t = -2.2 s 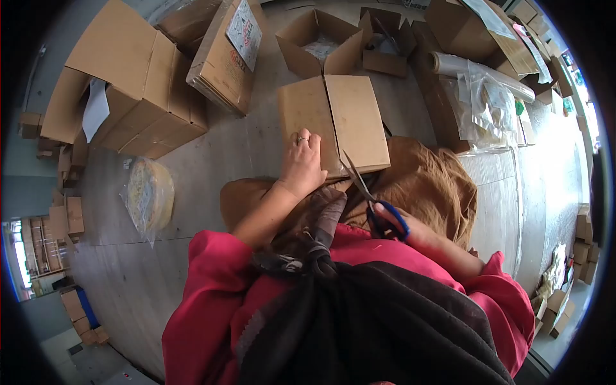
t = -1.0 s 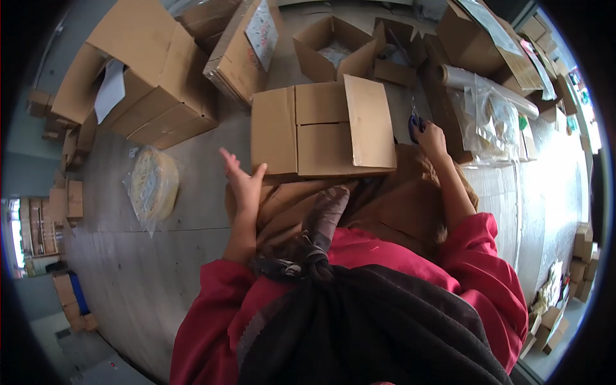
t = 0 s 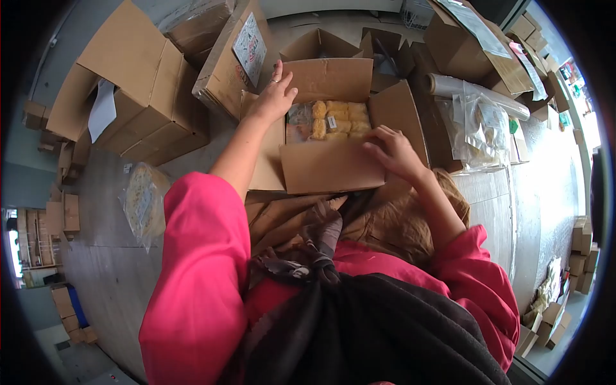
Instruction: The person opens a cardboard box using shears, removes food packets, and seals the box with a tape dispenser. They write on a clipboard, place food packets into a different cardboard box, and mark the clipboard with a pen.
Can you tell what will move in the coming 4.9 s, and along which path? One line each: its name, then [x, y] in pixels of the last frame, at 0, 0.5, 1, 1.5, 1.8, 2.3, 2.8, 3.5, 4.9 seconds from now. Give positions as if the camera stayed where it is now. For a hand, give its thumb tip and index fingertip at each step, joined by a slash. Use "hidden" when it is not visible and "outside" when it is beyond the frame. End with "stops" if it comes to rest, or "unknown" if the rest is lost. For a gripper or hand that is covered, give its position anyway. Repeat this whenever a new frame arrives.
cardboard box with taped flaps: [332, 135] [325, 136] [327, 131] [333, 144] [323, 147] [302, 156] [322, 150] [331, 144] [310, 151]
green and yellow tape dispenser: [513, 125] [513, 125] [513, 125] [513, 125] [513, 125] [513, 125] [513, 125] [513, 125] [379, 147]
left hand: [295, 89]/[290, 72] [302, 164]/[306, 140] [296, 84]/[299, 61] [286, 136]/[292, 122] [300, 185]/[311, 154] [258, 146]/[263, 120] [302, 150]/[291, 93] [305, 152]/[289, 112] [289, 146]/[275, 119]
right hand: [372, 150]/[370, 137] [376, 180]/[375, 174] [345, 180]/[344, 164] [346, 172]/[343, 143] [356, 175]/[350, 157] [339, 138]/[363, 115] [347, 156]/[371, 130] [353, 114]/[352, 107] [404, 134]/[397, 124]

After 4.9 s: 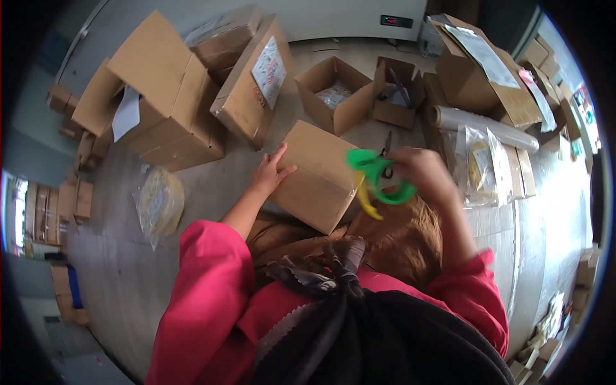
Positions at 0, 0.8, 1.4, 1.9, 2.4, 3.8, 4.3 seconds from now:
green and yellow tape dispenser: [375, 178] [308, 153] [287, 157] [288, 158] [284, 158] [316, 173] [383, 211]
left hand: [294, 169]/[284, 143] [288, 165]/[279, 148] [258, 145]/[266, 147] [266, 150]/[272, 147] [270, 150]/[275, 148] [291, 143]/[277, 133] [327, 171]/[330, 148]
right hand: [398, 167]/[392, 157] [305, 173]/[302, 128] [294, 175]/[280, 141] [299, 180]/[287, 145] [298, 179]/[282, 145] [319, 184]/[317, 162] [391, 227]/[388, 208]

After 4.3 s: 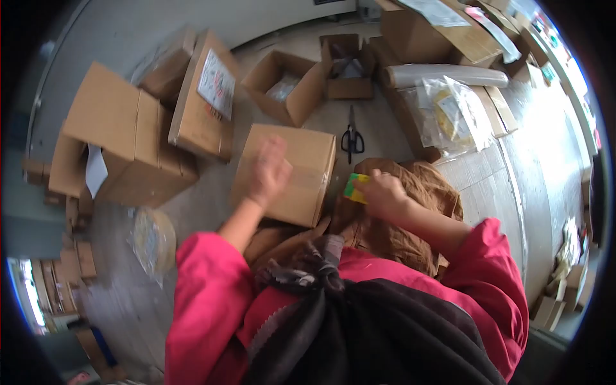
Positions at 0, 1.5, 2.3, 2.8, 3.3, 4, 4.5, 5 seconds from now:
cardboard box with taped flaps: [287, 175] [280, 161] [273, 224] [294, 188] [305, 159] stops
green and yellow tape dispenser: [360, 189] [498, 113] stops
clipboard with papers: [448, 21] [430, 13] [239, 109] [198, 144] [192, 156] [229, 212] [242, 202] [240, 199]
left hand: [289, 166]/[285, 142] [251, 135]/[226, 138] [176, 162]/[181, 145] [164, 196]/[160, 181] [166, 206]/[164, 197] [199, 254]/[210, 236] [204, 242]/[218, 229] [210, 239]/[223, 232]
right hand: [372, 202]/[363, 184] [458, 48]/[453, 44] [272, 193]/[265, 177] [305, 220]/[281, 204] [280, 184]/[276, 160] [298, 151]/[293, 141] [345, 97]/[346, 96] [336, 77]/[340, 74]

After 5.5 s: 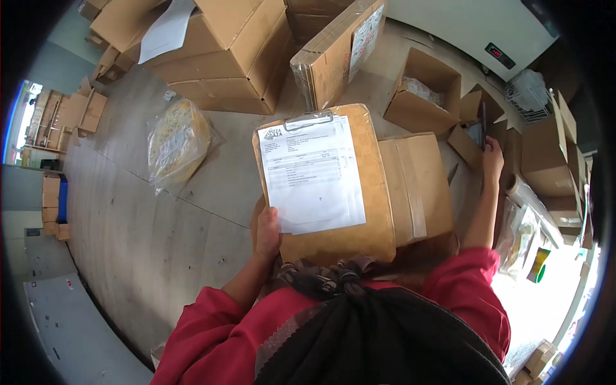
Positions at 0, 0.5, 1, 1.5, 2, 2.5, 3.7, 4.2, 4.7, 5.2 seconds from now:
clipboard with papers: [323, 185] [318, 202] [305, 204] [306, 207] [305, 205] [305, 204] [306, 205] [349, 207] [386, 212] [387, 211]
black pen: [484, 130] [527, 216] [425, 172] [372, 144] [391, 164] [416, 206] hidden [445, 218] [480, 180] [414, 103]
left hand: [271, 207]/[279, 199] [266, 219]/[281, 205] [263, 233]/[269, 220] [264, 232]/[270, 220] [266, 230]/[274, 222] [267, 229]/[274, 220] [271, 231]/[275, 222] [299, 224]/[306, 212] [338, 213]/[346, 207] [350, 213]/[355, 209]
right hand: [488, 142]/[488, 140] [555, 235]/[549, 219] [447, 179]/[436, 167] [362, 137]/[364, 137] [383, 156]/[380, 151] [409, 190]/[410, 186] unknown

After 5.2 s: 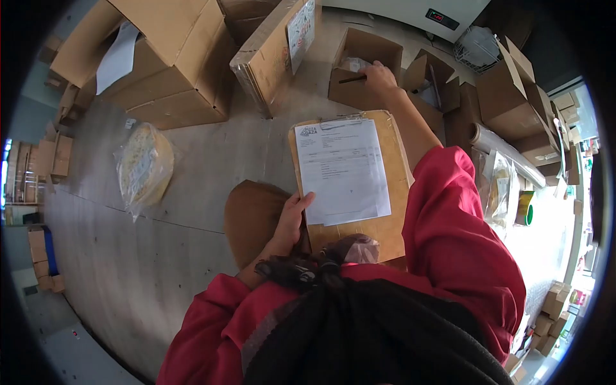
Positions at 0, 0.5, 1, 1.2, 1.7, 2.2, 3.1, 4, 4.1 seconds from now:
clipboard with papers: [348, 185] [266, 174] [274, 174] [273, 174] [275, 174] [274, 174] [330, 185] stops
black pen: [356, 79] [354, 65] [358, 74] [352, 66] outside [360, 65] [381, 197] [393, 188] [403, 182]
small open cardboard box: [365, 69] [350, 91] [345, 85] stops
clear plastic food packet: [354, 65] [354, 65] [357, 98] [358, 94] [404, 45] [355, 92] [347, 92] stops
left hand: [312, 194]/[317, 190] [232, 215]/[236, 203] [237, 211]/[241, 201] [236, 211]/[240, 201] [238, 208]/[240, 196] [237, 211]/[239, 199] [299, 211]/[298, 196] stops
right hand: [371, 81]/[362, 73] [363, 71]/[362, 72] [350, 87]/[364, 83] [343, 80]/[359, 69] [405, 20]/[417, 2] [353, 80]/[359, 75] [361, 185]/[362, 187] [369, 179]/[372, 181] [384, 172]/[385, 175]

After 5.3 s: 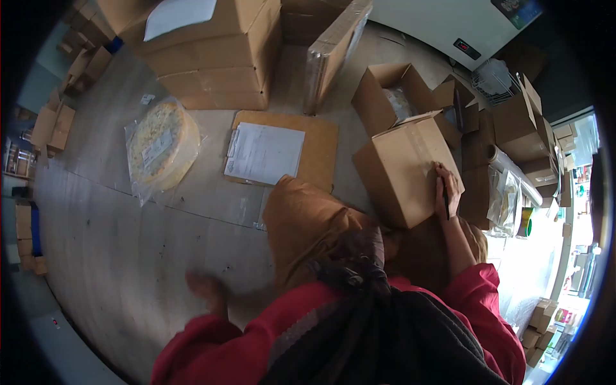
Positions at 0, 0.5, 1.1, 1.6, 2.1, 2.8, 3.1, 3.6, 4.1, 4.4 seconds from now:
cardboard box with taped flaps: [409, 171] [405, 156] [405, 156] [411, 150] [408, 153] [392, 170] [395, 177] [400, 180] [402, 187] [401, 186]
black pen: [446, 197] [446, 136] [481, 165] [468, 180] [450, 144] [440, 157] [464, 162] [413, 134] [411, 141] [442, 184]
left hand: [202, 276]/[191, 273] [213, 312]/[195, 315] [188, 249]/[183, 231] [405, 183]/[386, 152] [402, 179]/[371, 146] [387, 143]/[381, 128] [376, 151]/[376, 143] [374, 138]/[366, 138] [377, 148]/[378, 144] [400, 174]/[406, 173]
right hand: [441, 179]/[439, 170] [433, 152]/[436, 152] [479, 159]/[474, 155] [463, 171]/[461, 166] [446, 137]/[446, 139] [441, 147]/[439, 146] [452, 139]/[442, 135] [396, 130]/[394, 137] [396, 141]/[395, 146] [426, 176]/[425, 184]

